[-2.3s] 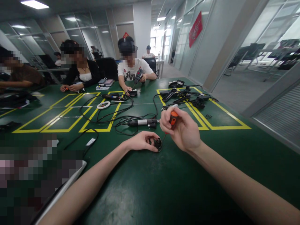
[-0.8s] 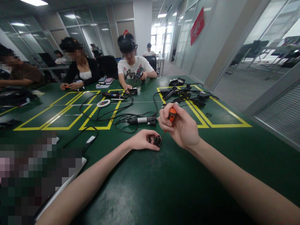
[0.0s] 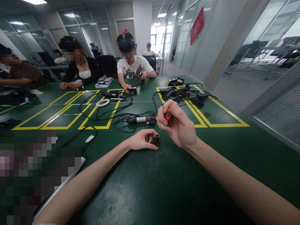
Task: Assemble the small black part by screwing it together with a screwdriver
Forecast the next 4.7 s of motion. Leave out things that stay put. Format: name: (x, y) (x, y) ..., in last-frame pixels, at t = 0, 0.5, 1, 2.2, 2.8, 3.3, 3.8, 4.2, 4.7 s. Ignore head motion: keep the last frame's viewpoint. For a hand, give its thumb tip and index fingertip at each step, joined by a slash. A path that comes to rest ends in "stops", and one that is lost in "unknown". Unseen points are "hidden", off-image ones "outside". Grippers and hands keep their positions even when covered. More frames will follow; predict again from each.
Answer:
left hand: (160, 151)/(158, 140) (155, 150)/(160, 142) (151, 145)/(158, 141) (151, 142)/(158, 141) (152, 143)/(158, 141) (151, 142)/(159, 141) (151, 141)/(159, 141) (157, 150)/(158, 139) (158, 150)/(159, 141)
right hand: (168, 104)/(168, 114) (169, 104)/(169, 114) (175, 98)/(165, 116) (177, 98)/(170, 122) (174, 98)/(166, 117) (170, 103)/(165, 118) (170, 103)/(167, 117) (172, 100)/(167, 116) (172, 100)/(166, 115)

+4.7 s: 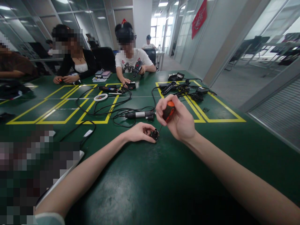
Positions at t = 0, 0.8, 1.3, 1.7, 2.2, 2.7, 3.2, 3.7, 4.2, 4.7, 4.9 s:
left hand: (156, 144)/(158, 136) (157, 144)/(156, 134) (157, 144)/(157, 134) (157, 144)/(157, 136) (152, 140)/(158, 135) (151, 137)/(156, 135) (150, 134)/(157, 135) (156, 143)/(158, 135) stops
right hand: (172, 93)/(166, 109) (174, 95)/(169, 108) (173, 94)/(169, 106) (174, 94)/(168, 113) (169, 99)/(166, 116) (172, 98)/(168, 110) (175, 93)/(168, 112) (175, 92)/(167, 115) (171, 95)/(168, 113) (171, 96)/(173, 114) (175, 96)/(171, 110)

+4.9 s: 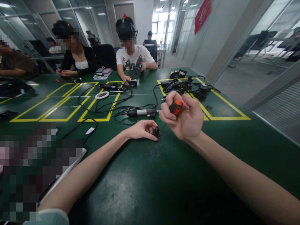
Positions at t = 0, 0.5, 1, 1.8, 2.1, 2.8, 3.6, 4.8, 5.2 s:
right hand: (179, 92)/(174, 107) (179, 87)/(175, 107) (179, 88)/(172, 109) (172, 93)/(174, 103) (174, 86)/(167, 109) (178, 89)/(171, 109) (174, 93)/(171, 104) (173, 91)/(175, 114) (173, 91)/(169, 113)

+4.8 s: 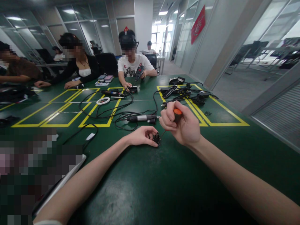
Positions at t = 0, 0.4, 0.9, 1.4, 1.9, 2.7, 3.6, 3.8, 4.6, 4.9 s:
right hand: (172, 100)/(174, 120) (172, 99)/(169, 120) (171, 102)/(169, 116) (171, 101)/(169, 115) (172, 102)/(170, 114) (176, 96)/(171, 120) (170, 103)/(169, 117) (173, 102)/(170, 118) (171, 100)/(170, 115) (172, 102)/(170, 112)

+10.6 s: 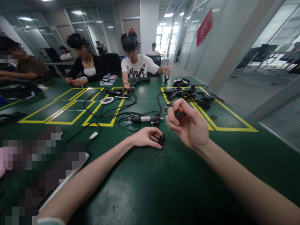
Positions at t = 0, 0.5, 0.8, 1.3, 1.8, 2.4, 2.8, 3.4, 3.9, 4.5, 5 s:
orange and black screwdriver: (178, 117) (178, 118) (176, 119) (177, 120) (178, 117) (174, 122) (175, 122) (178, 121) (179, 120) (180, 120) (176, 121)
left hand: (163, 151)/(163, 138) (163, 150)/(164, 139) (163, 152)/(167, 136) (164, 150)/(163, 139) (163, 150)/(165, 141) (165, 150)/(160, 141) (165, 149)/(157, 142) (166, 151)/(155, 146) stops
right hand: (181, 103)/(178, 112) (183, 102)/(177, 113) (179, 103)/(175, 117) (181, 101)/(176, 121) (182, 98)/(176, 118) (176, 106)/(168, 122) (173, 119)/(167, 120) (166, 121)/(175, 125) (172, 121)/(173, 120) (171, 120)/(174, 118) (168, 121)/(170, 115)

